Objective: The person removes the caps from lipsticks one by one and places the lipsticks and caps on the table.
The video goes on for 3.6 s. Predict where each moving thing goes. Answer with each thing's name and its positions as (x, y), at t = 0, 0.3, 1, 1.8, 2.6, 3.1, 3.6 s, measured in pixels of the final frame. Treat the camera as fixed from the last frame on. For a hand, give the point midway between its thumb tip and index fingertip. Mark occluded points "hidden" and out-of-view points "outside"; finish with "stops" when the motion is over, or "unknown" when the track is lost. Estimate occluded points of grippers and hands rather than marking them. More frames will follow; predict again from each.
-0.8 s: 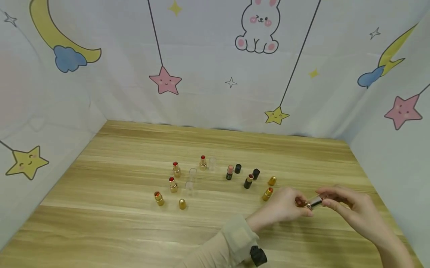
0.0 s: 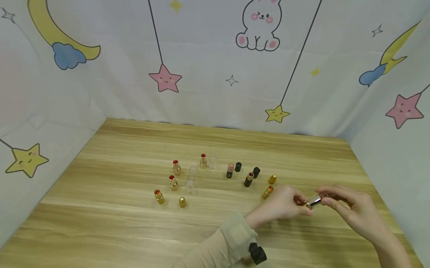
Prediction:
red lipstick in gold tube: (311, 203) (311, 204) (306, 203) (306, 200) (311, 203) (305, 205) (303, 207)
clear lipstick cap: (318, 199) (317, 200) (323, 195) (334, 189) (332, 190) (322, 192) (318, 194)
left hand: (304, 210) (304, 209) (299, 209) (302, 206) (306, 207) (296, 209) (292, 210)
right hand: (314, 196) (313, 197) (323, 190) (333, 184) (319, 187) (308, 189) (307, 191)

